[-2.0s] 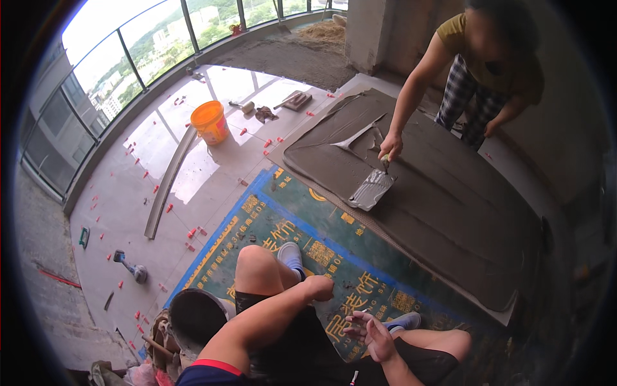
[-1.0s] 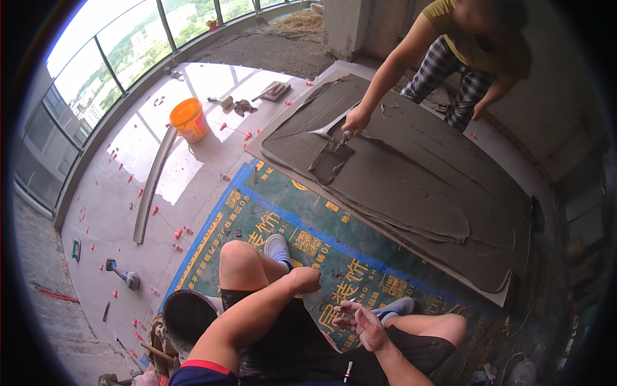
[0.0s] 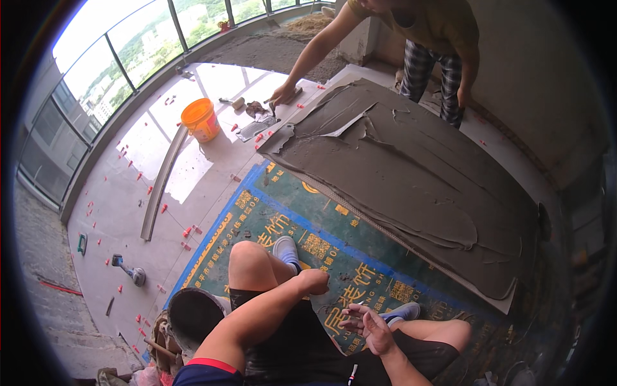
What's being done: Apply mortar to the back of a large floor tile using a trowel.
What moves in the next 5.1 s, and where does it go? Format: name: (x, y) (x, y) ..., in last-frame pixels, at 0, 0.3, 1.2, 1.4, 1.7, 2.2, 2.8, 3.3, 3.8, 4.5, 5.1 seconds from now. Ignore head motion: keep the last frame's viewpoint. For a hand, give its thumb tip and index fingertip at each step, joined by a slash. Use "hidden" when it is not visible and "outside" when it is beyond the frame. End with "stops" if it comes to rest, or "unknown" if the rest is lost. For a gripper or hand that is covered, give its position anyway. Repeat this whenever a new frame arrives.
left hand: (326, 290)/(320, 285) (325, 289)/(320, 285) (323, 291)/(317, 286) (322, 291)/(315, 286) (321, 291)/(314, 287) (323, 291)/(316, 286) (317, 294)/(311, 285) (317, 289)/(310, 287) (315, 289)/(308, 281) (312, 290)/(313, 284) (314, 288)/(315, 283)

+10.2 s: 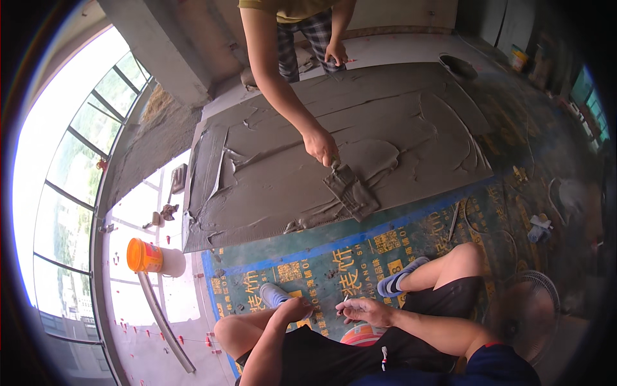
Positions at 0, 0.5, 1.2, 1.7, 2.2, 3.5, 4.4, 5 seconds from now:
left hand: (309, 309)/(309, 309) (316, 308)/(314, 309) (315, 306)/(310, 306) (308, 309)/(309, 307) (307, 309)/(307, 309) (301, 319)/(308, 309) (300, 318)/(307, 308) (297, 313)/(303, 306)

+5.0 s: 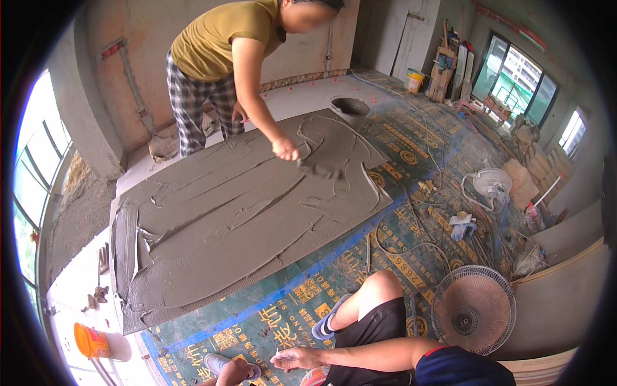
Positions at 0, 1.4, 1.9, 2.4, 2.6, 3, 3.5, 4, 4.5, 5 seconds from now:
left hand: (246, 374)/(248, 367) (259, 363)/(253, 364) stops

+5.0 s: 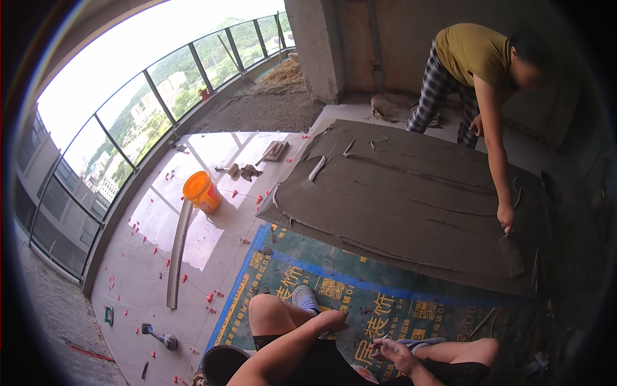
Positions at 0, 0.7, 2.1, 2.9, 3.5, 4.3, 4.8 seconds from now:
white cigarette: (386, 337) (386, 337) hidden hidden hidden hidden (358, 323)
right hand: (384, 346)/(376, 343) (384, 346)/(376, 343) outside outside outside outside (389, 375)/(361, 330)

